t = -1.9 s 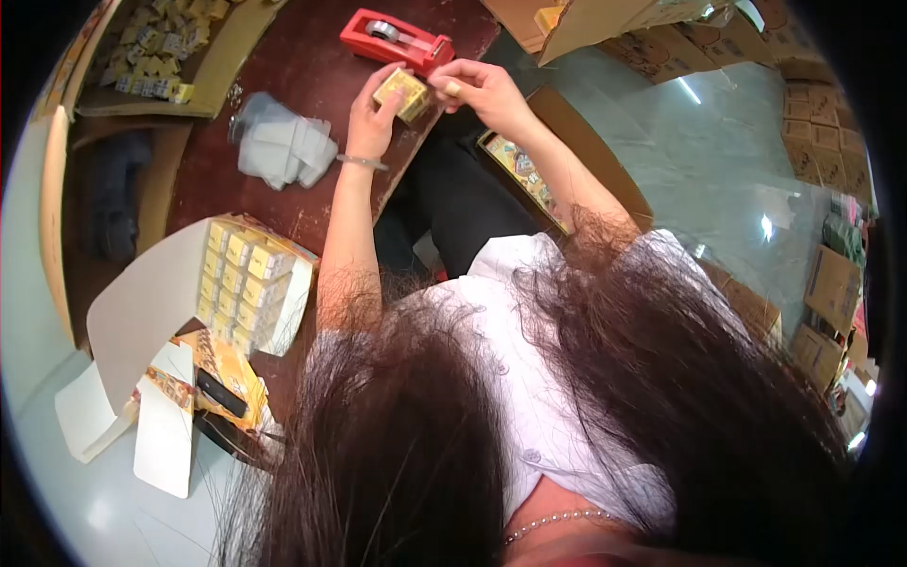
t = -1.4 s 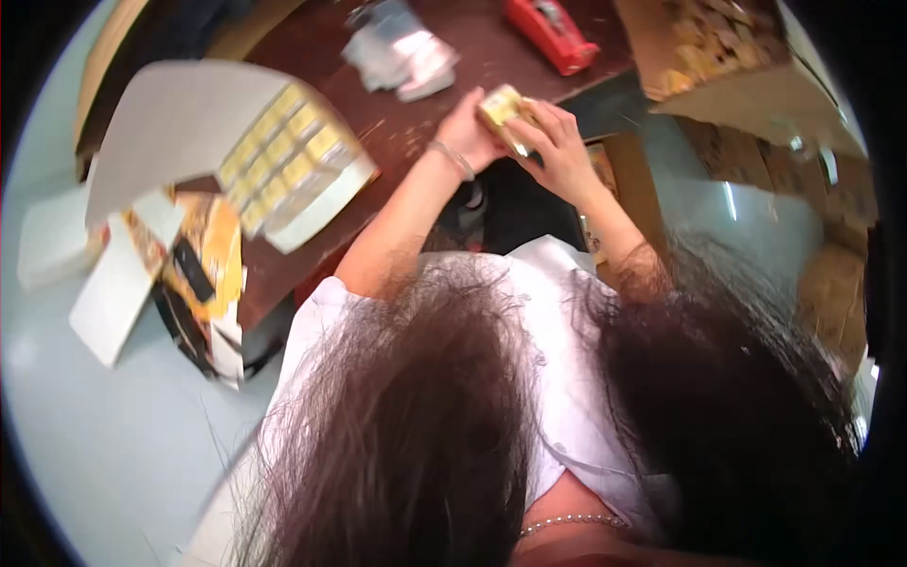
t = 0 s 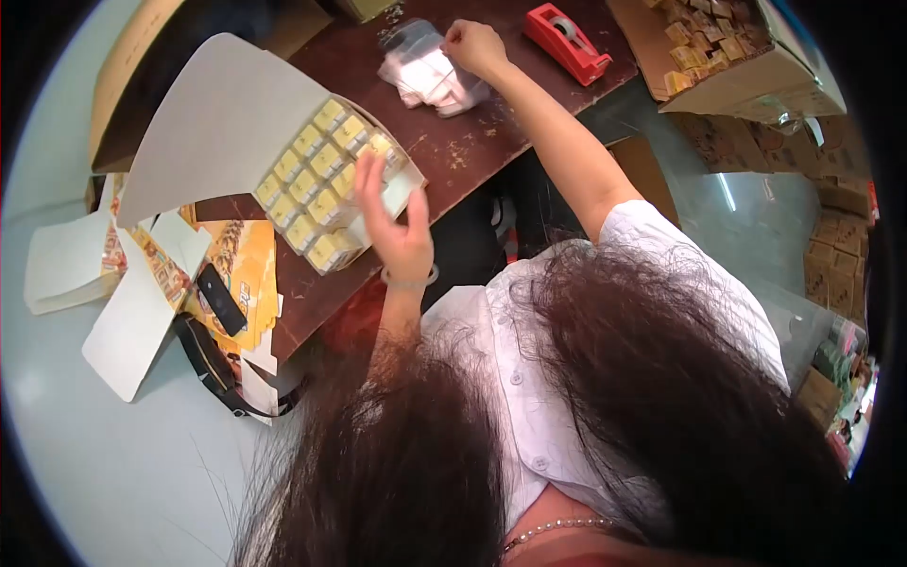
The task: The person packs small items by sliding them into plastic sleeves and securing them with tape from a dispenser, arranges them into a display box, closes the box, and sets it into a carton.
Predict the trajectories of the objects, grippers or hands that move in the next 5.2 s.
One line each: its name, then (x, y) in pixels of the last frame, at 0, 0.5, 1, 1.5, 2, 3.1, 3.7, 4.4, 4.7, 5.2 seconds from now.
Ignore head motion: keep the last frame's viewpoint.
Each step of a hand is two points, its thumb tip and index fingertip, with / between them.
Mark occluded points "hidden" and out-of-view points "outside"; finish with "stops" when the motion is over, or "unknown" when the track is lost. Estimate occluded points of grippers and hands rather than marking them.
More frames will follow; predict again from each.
clear plastic sleeve: (422, 51) (439, 56) (521, 187) (512, 221) (503, 257) (498, 126) (507, 121) (473, 113) (472, 125) (477, 141)
small orange box: hidden hidden hidden hidden hidden hidden outside (512, 82) (522, 102) (503, 132)
left hand: (417, 189)/(382, 158) (439, 125)/(430, 101) (506, 183)/(524, 156) (513, 237)/(521, 217) (524, 272)/(509, 238) (466, 104)/(486, 108) (462, 96)/(486, 101) (421, 113)/(441, 103) (407, 128)/(431, 115) (408, 140)/(427, 123)
right hand: (430, 48)/(451, 39) (461, 48)/(464, 61) (533, 163)/(526, 163) (530, 247)/(527, 244) (506, 240)/(497, 227) outside outside (522, 106)/(517, 60) (532, 123)/(523, 72) (521, 158)/(516, 106)

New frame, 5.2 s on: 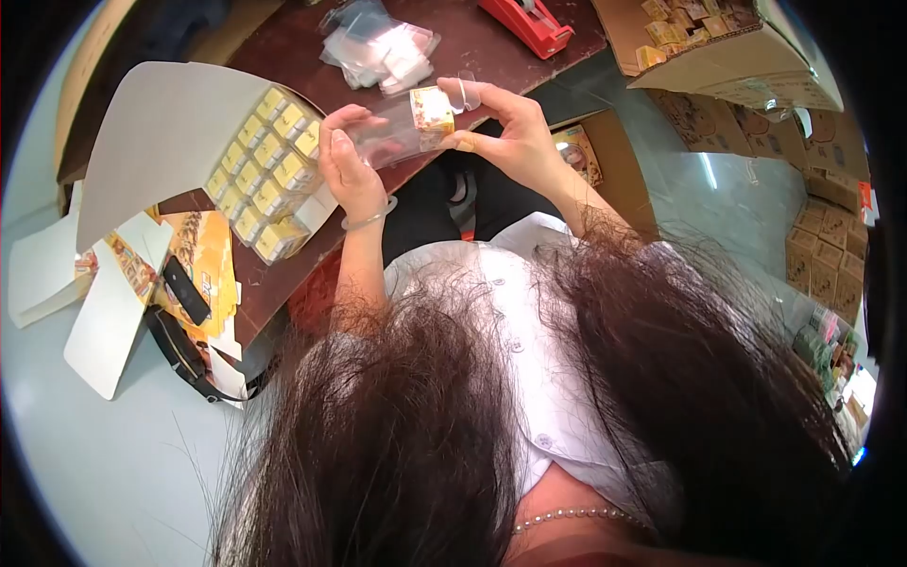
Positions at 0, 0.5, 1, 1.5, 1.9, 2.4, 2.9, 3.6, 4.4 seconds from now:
clear plastic sleeve: (404, 126) (409, 139) (431, 150) (424, 119) (426, 113) (424, 109) (423, 113) stops
small orange box: (432, 115) (424, 130) (421, 151) (424, 119) (426, 113) (425, 112) (424, 116) stops
small yellow box: hidden hidden hidden hidden outside (465, 50) (461, 88) (452, 80) (442, 88)
left hand: (332, 131)/(355, 110) (363, 137)/(380, 128) (400, 142)/(396, 107) (443, 135)/(417, 104) (440, 126)/(410, 100) (439, 126)/(413, 96) (441, 129)/(414, 101) stops
right hand: (452, 141)/(445, 87) (459, 141)/(439, 123) (463, 157)/(437, 152) outside outside (469, 38)/(452, 38) (468, 85)/(447, 71) (467, 68)/(454, 53) (466, 96)/(430, 71)

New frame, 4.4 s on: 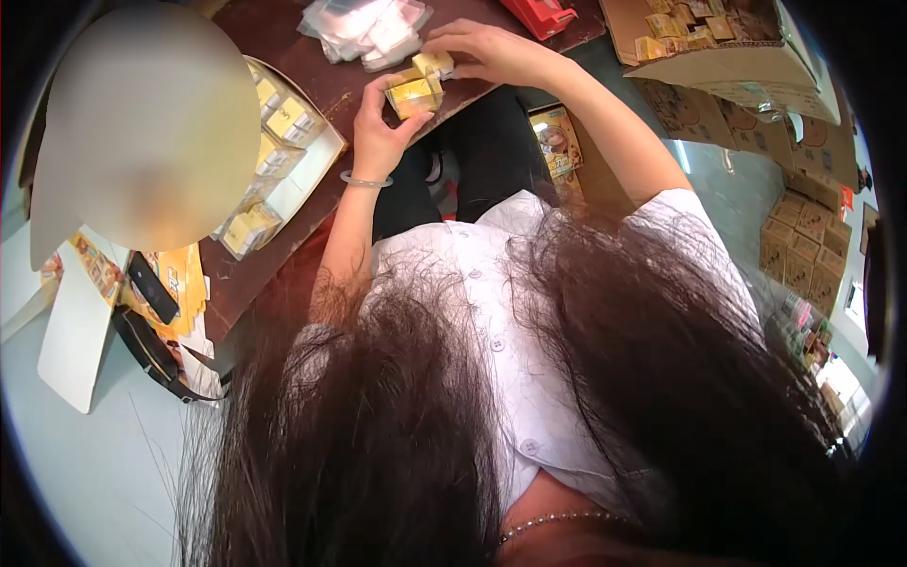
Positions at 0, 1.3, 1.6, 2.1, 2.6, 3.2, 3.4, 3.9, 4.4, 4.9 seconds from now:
clear plastic sleeve: (414, 95) (414, 101) (420, 106) (465, 96) (519, 39) (514, 32) (511, 41) (515, 39) (511, 36) (506, 30)
small orange box: (414, 98) hidden hidden hidden hidden hidden (519, 48) (531, 49) (525, 29) (517, 21)
small yellow box: (434, 64) (415, 96) (417, 104) (471, 65) (523, 34) (518, 28) (516, 34) (517, 29) (512, 48) (509, 43)
left hand: (429, 114)/(400, 82) (405, 82)/(406, 62) (433, 118)/(415, 81) (470, 84)/(434, 43) (540, 40)/(541, 14) (533, 31)/(535, 6) (519, 32)/(523, 10) (499, 30)/(489, 11) (535, 30)/(546, 14) (524, 21)/(530, 8)
right hand: (459, 74)/(422, 45) (416, 95)/(400, 71) (413, 87)/(406, 72) (483, 101)/(445, 49) (559, 13)/(560, 11) (572, 40)/(562, 36) (540, 40)/(536, 27) (524, 56)/(537, 0) (566, 13)/(566, 11) (538, 40)/(537, 33)

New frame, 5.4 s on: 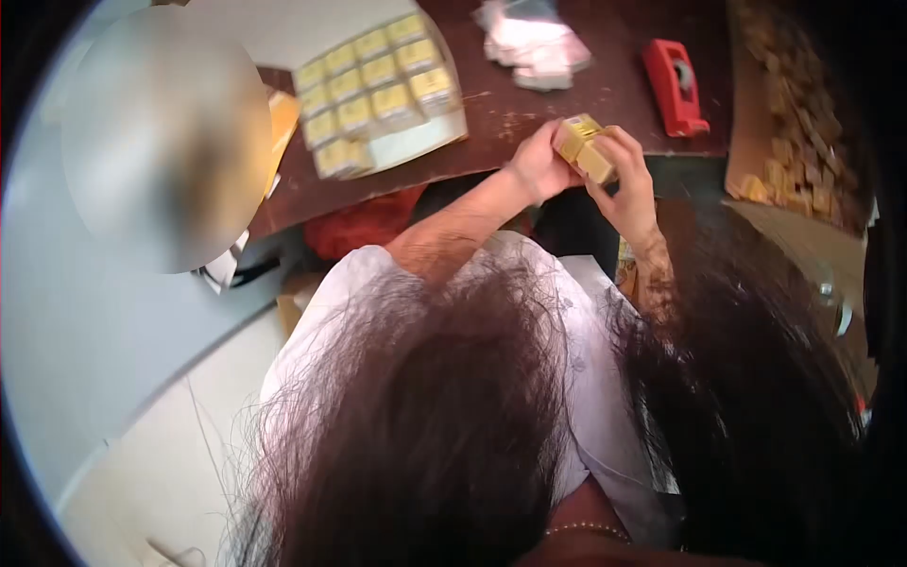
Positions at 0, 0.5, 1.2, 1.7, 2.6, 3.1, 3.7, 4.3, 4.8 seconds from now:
clear plastic sleeve: (585, 149) (373, 151) stops
small yellow box: (575, 136) (368, 153) stops
black smartphone: (221, 159) (212, 163) (201, 207) (261, 191) (241, 173) stops
clear plastic sleeve: hidden hidden hidden hidden (512, 112) (536, 229) (509, 224) (500, 243) (542, 161)
left hand: (560, 117)/(592, 126) (237, 172)/(218, 174) (176, 233)/(204, 178) (216, 208)/(265, 154) (494, 114)/(516, 78) (529, 216)/(566, 200) (510, 240)/(527, 229) (513, 258)/(516, 218) (530, 173)/(530, 121)
right hand: (585, 176)/(598, 138) (377, 175)/(347, 141) (438, 122)/(427, 92) (522, 144)/(520, 124) (543, 98)/(537, 99) (570, 202)/(562, 204) (529, 210)/(516, 204) (515, 230)/(504, 212) (548, 178)/(581, 116)

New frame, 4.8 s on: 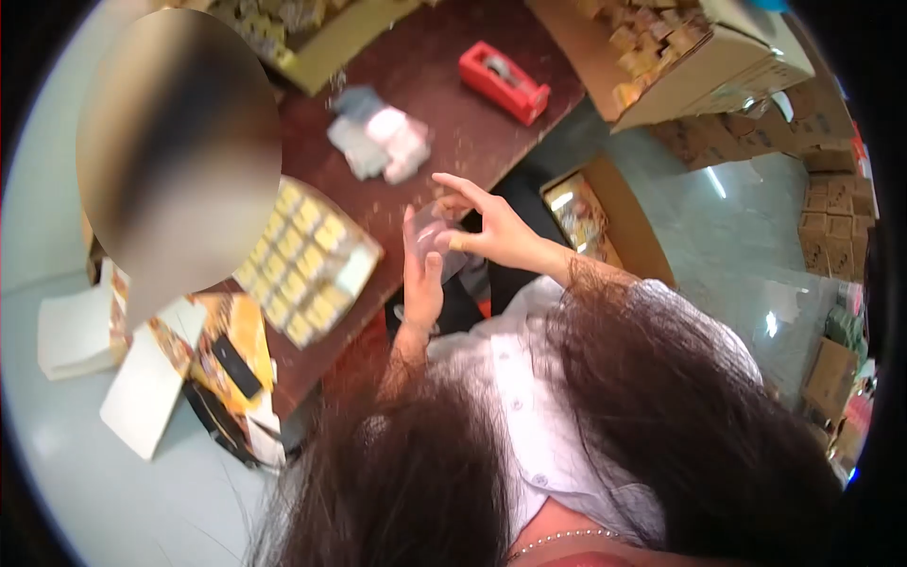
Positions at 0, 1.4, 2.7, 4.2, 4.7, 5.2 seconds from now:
clear plastic sleeve: (437, 235) (454, 248) (431, 251) (419, 242) (414, 226) (410, 211)
small orange box: hidden (409, 196) (418, 253) (433, 244) (424, 229) (416, 214)
left hand: (432, 252)/(412, 209) (384, 203)/(446, 206) (391, 245)/(407, 212) (441, 253)/(409, 231) unknown
right hand: (447, 245)/(438, 179) (435, 207)/(400, 169) (464, 271)/(428, 262) (447, 199)/(423, 161) (450, 170)/(449, 137) (463, 185)/(451, 152)

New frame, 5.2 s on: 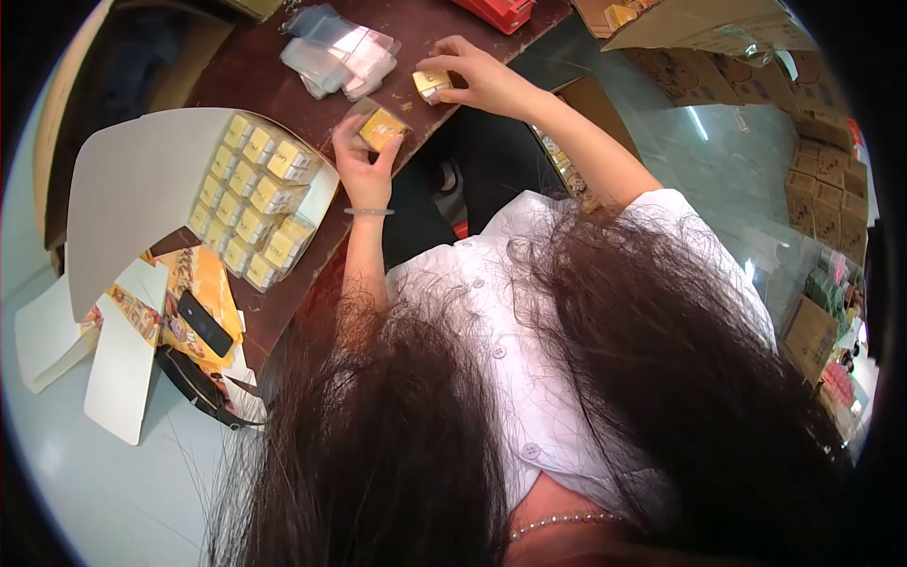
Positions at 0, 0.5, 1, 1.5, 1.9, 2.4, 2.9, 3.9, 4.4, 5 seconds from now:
clear plastic sleeve: (374, 128) (385, 118) (391, 121) (381, 126) (399, 133) (431, 88) (493, 29) (482, 44) (488, 32) (492, 25)
small orange box: (381, 130) (388, 121) hidden hidden hidden hidden hidden (494, 50) (489, 28) (491, 21)
small yellow box: (432, 84) (421, 74) (388, 120) (378, 123) (396, 134) (432, 87) (494, 27) (467, 40) (489, 45) (495, 37)
left hand: (398, 137)/(361, 118) (406, 133)/(369, 109) (411, 137)/(376, 110) (393, 112)/(388, 89) (421, 144)/(383, 108) (449, 107)/(404, 78) (505, 28)/(503, 9) (452, 20)/(463, 10) (497, 27)/(495, 2) (498, 18)/(499, 1)
right hand: (435, 96)/(420, 61) (417, 89)/(401, 57) (393, 92)/(378, 83) (400, 137)/(380, 120) (388, 122)/(373, 113) (444, 98)/(407, 63) (512, 0)/(510, 2) (489, 54)/(498, 42) outside (535, 30)/(530, 27)

